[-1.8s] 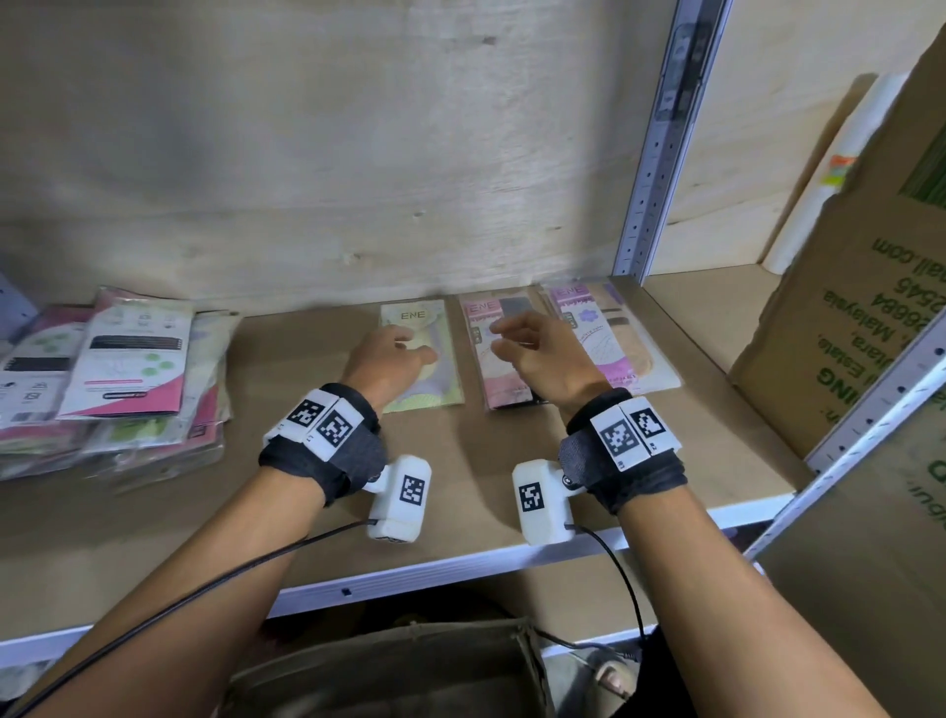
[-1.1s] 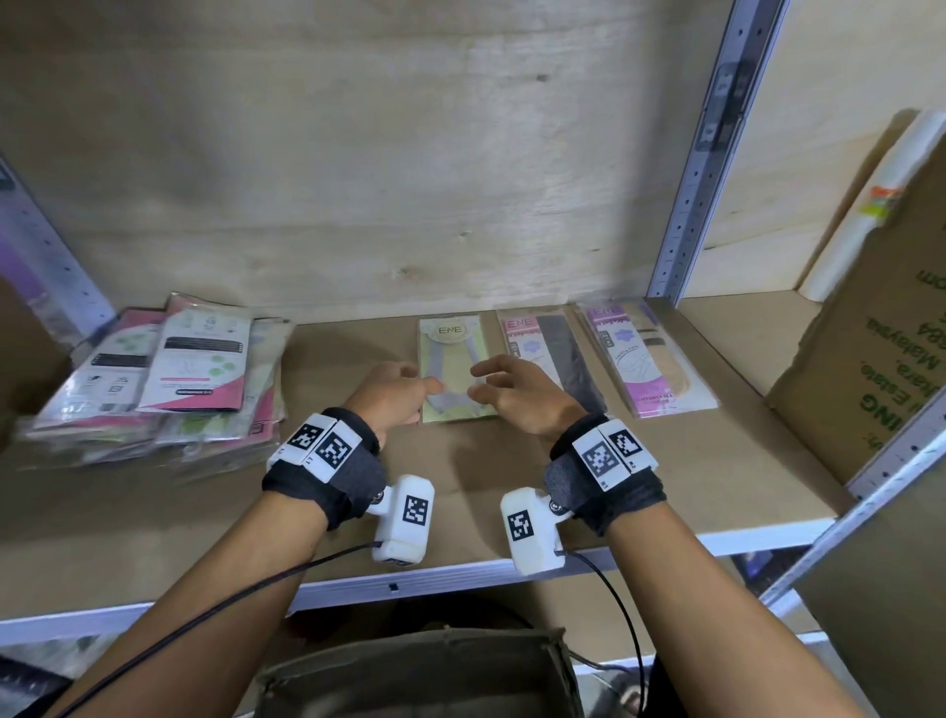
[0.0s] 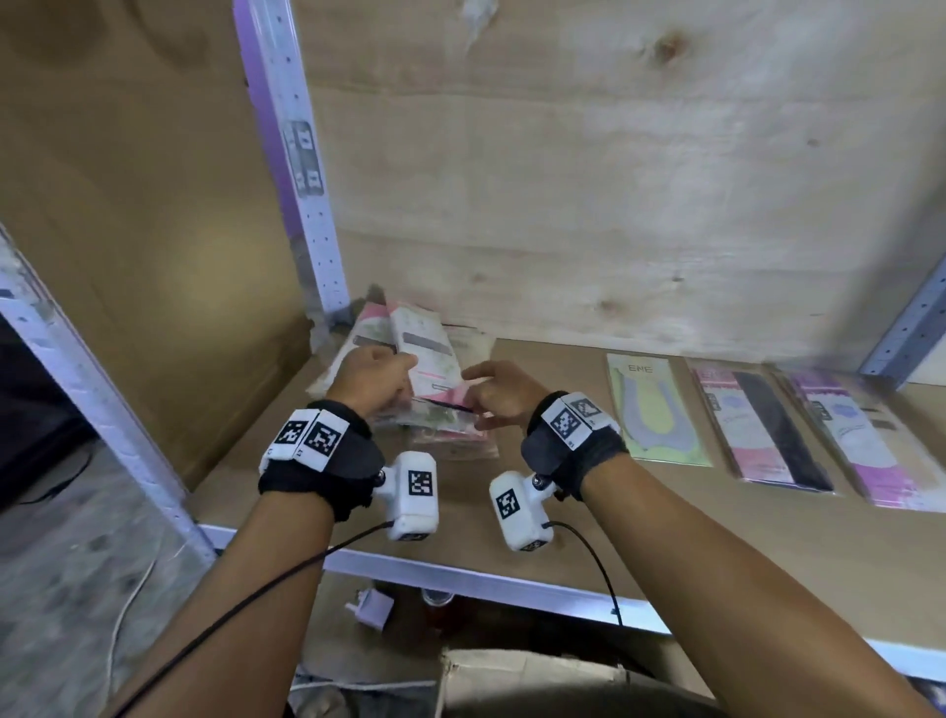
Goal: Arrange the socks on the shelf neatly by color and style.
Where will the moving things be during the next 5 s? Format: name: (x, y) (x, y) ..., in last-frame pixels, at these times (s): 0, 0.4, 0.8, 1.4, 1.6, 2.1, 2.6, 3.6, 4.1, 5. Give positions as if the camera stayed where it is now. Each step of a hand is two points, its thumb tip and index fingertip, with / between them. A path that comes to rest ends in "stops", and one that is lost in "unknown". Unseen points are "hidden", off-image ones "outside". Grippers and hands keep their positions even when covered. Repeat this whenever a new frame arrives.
black stocking pack with pink label: (429, 355) (472, 353) (534, 403) (587, 439) (590, 455) (614, 443) (641, 432) (729, 376) (772, 412) (769, 423)
left hand: (414, 360)/(417, 371) (445, 376)/(460, 353) (525, 383)/(516, 371) (556, 370)/(534, 368) (529, 345)/(517, 347) (517, 368)/(514, 393) (550, 362)/(564, 396) (738, 410)/(724, 397) (758, 444)/(741, 432) (752, 446)/(722, 429)
right hand: (467, 395)/(458, 383) (489, 409)/(484, 403) (619, 360)/(619, 364) (616, 425)/(596, 414) (625, 441)/(604, 428) (689, 442)/(677, 428) (723, 440)/(702, 419) (778, 425)/(777, 411) (822, 448)/(827, 435) (824, 470)/(822, 454)

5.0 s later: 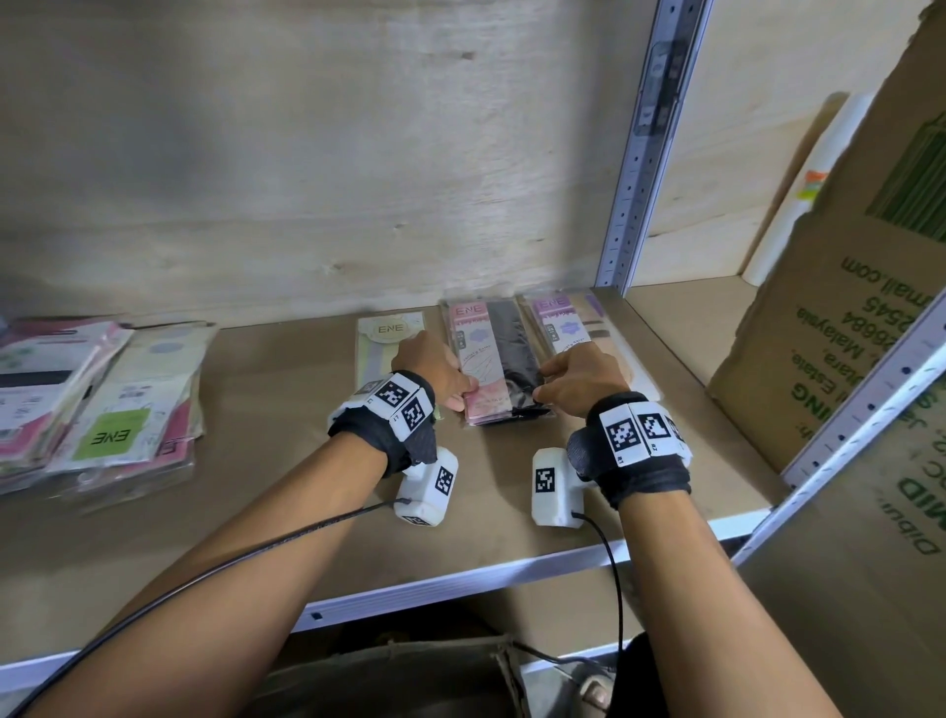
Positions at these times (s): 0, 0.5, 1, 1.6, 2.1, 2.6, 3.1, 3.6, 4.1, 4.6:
black stocking pack with pink label: (495, 358) (456, 352) stops
green pack of gray liner socks: (137, 395) (137, 395) (137, 395) (160, 396) (205, 354) (256, 374) (281, 434) (276, 415) (317, 359) (369, 347)
left hand: (480, 386)/(461, 375) (369, 343)/(363, 352) (63, 384)/(65, 387) (64, 381)/(82, 369) (175, 382)/(174, 369) (225, 357)/(241, 337) (191, 363)/(212, 386) (158, 360)/(202, 373) (314, 409)/(316, 400) (345, 390)/(342, 368)
right hand: (540, 394)/(543, 377) (504, 349)/(504, 342) (203, 396)/(210, 399) (186, 418)/(222, 405) (273, 321)/(253, 332) (286, 393)/(314, 397) (324, 428)/(325, 405) (344, 391)/(333, 390) (354, 371)/(379, 364) (412, 380)/(428, 356)

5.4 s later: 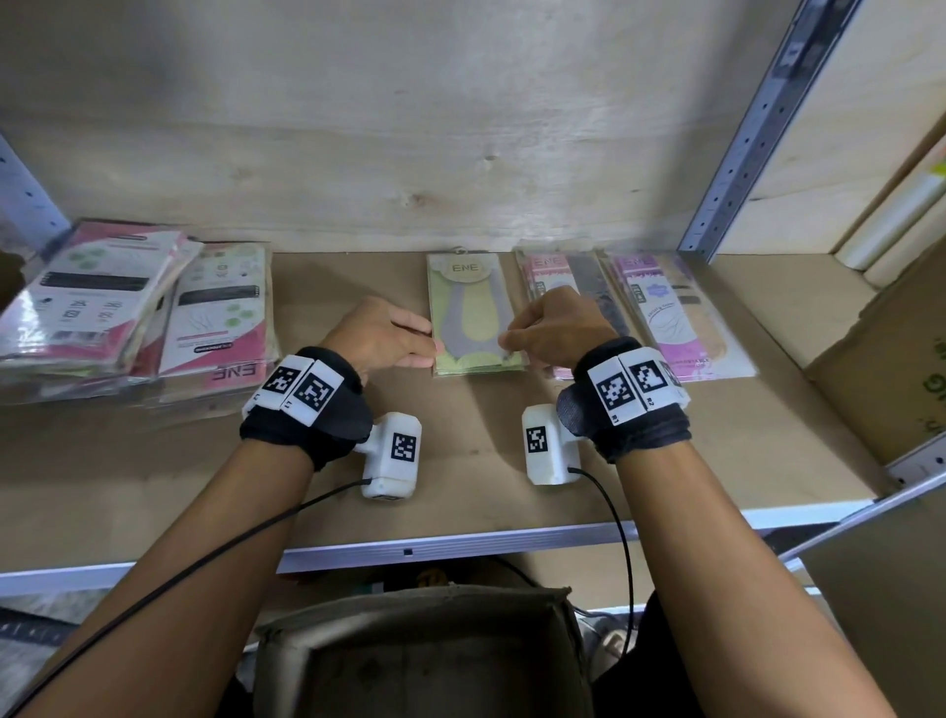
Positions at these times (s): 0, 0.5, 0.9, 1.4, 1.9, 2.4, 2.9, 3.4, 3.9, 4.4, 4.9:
green pack of gray liner socks: (473, 311) (468, 291) stops
beige stocking pack with pink label: (216, 317) (216, 317) (216, 317) (207, 321) (240, 315) (309, 339) (363, 342) (350, 306) (339, 318) (391, 354) (396, 352)
left hand: (439, 352)/(431, 331) (388, 321)/(382, 312) (144, 277)/(155, 293) (87, 304)/(102, 324) (197, 280)/(226, 286) (269, 309)/(278, 308) (221, 269)/(266, 285) (271, 322)/(290, 315) (359, 338)/(361, 332) (261, 295)/(277, 316) (254, 286)/(289, 324)
right hand: (501, 336)/(511, 337) (495, 315)/(505, 311) (300, 352)/(307, 356) (218, 356)/(285, 329) (326, 325)/(332, 303) (366, 331)/(374, 320) (469, 340)/(454, 308) (476, 294)/(457, 295) (430, 349)/(429, 312) (500, 337)/(474, 313) (502, 330)/(505, 300)

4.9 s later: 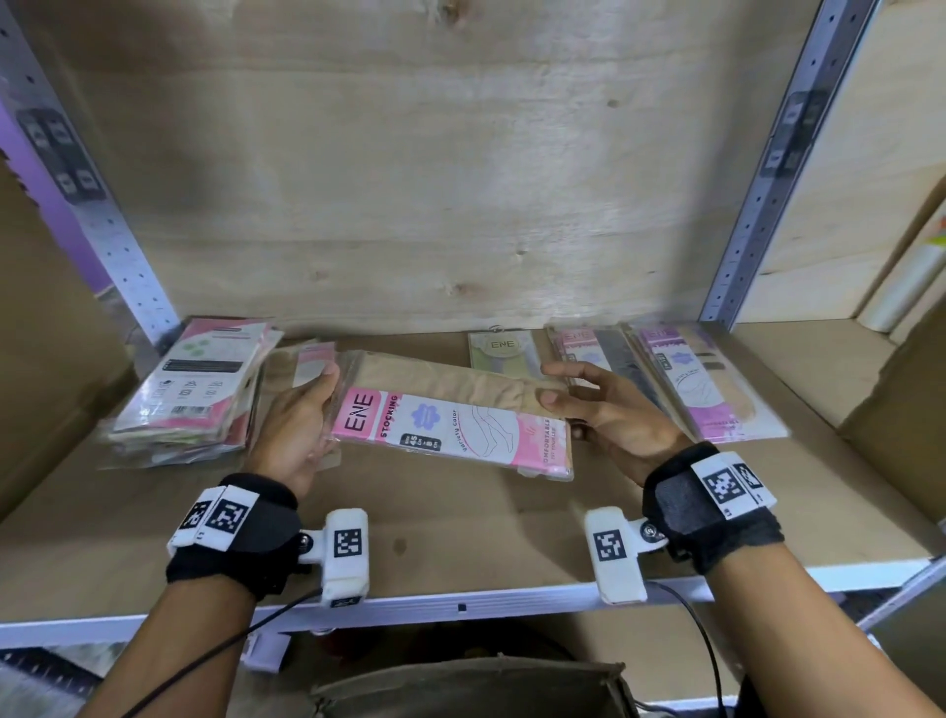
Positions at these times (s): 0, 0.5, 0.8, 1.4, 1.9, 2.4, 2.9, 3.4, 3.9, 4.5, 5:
beige stocking pack with pink label: (452, 416) (491, 380) (512, 380) (434, 387) (414, 396) (408, 395) (405, 368) stops
beige stocking pack with pink label: (294, 376) (294, 376) (294, 376) (294, 376) (294, 376) (294, 376) (294, 376) (282, 409) (279, 398) (379, 453) (433, 411)
left hand: (332, 366)/(358, 396) (346, 348)/(418, 370) (498, 422)/(493, 402) (400, 421)/(399, 400) (384, 429)/(378, 414) (382, 426)/(377, 413) (340, 394)/(338, 390) (234, 386)/(245, 373) (219, 388)/(225, 380) (300, 388)/(301, 382) (360, 396)/(366, 395)
right hand: (540, 397)/(540, 371) (581, 391)/(576, 381) (558, 419)/(579, 398) (469, 442)/(478, 410) (451, 447)/(456, 429) (449, 441)/(451, 427) (418, 402)/(428, 384) (309, 418)/(335, 404) (308, 402)/(323, 402) (439, 429)/(440, 418) (520, 385)/(513, 381)

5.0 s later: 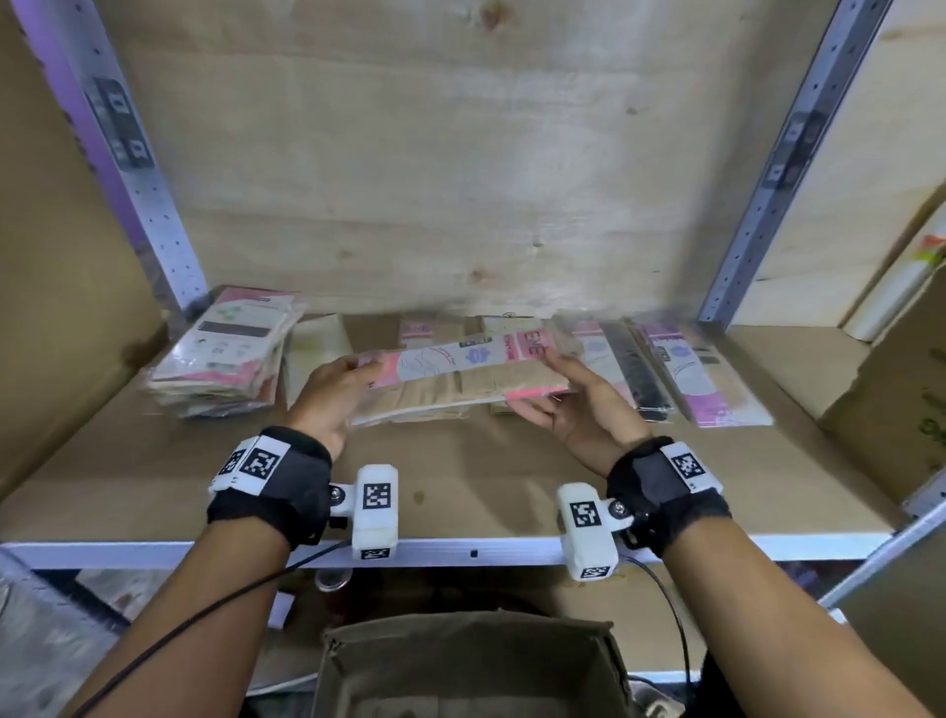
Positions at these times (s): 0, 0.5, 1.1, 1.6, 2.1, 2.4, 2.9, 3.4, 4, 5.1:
beige stocking pack with pink label: (457, 376) (502, 360) (471, 433) (460, 387) (473, 380) (482, 377) (493, 380) (496, 345) (424, 350) (420, 361)
left hand: (387, 362)/(393, 361) (432, 382)/(432, 381) (406, 331)/(409, 343) (359, 347)/(370, 359) (363, 333)/(370, 372) (386, 336)/(394, 373) (422, 369)/(408, 382) (388, 324)/(428, 356) (406, 383)/(399, 371) (408, 392)/(399, 379)
right hand: (538, 356)/(530, 354) (523, 361)/(509, 347) (492, 409)/(476, 403) (522, 389)/(524, 380) (536, 376)/(540, 369) (547, 379)/(545, 374) (553, 385)/(557, 382) (543, 376)/(553, 354) (449, 393)/(467, 353) (456, 386)/(465, 367)

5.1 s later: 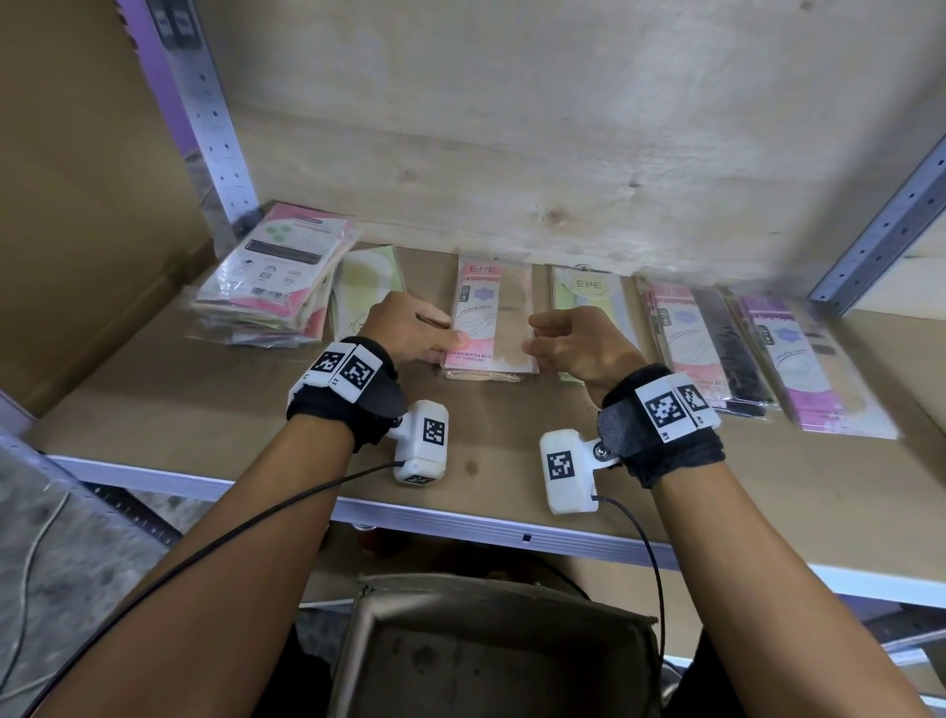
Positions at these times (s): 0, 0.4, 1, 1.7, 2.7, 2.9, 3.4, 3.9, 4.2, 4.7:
beige stocking pack with pink label: (491, 317) (506, 288) stops
green pack of white liner socks: (364, 287) (364, 287) (344, 299) (409, 299) (616, 325) (591, 347) (525, 321) (598, 292) (622, 272) (624, 318)
left hand: (466, 346)/(457, 330) (385, 277)/(387, 281) (293, 250)/(309, 256) (328, 236)/(335, 229) (557, 355)/(531, 315) (569, 295)/(551, 293) (490, 262)/(493, 268) (577, 319)/(578, 309) (582, 328)/(574, 290) (588, 347)/(572, 329)
right hand: (521, 346)/(532, 324) (482, 290)/(474, 278) (369, 304)/(391, 294) (468, 290)/(463, 283) (648, 318)/(662, 327) (624, 324)/(625, 328) (566, 362)/(557, 351) (631, 334)/(629, 330) (633, 326)/(635, 318) (640, 345)/(659, 326)

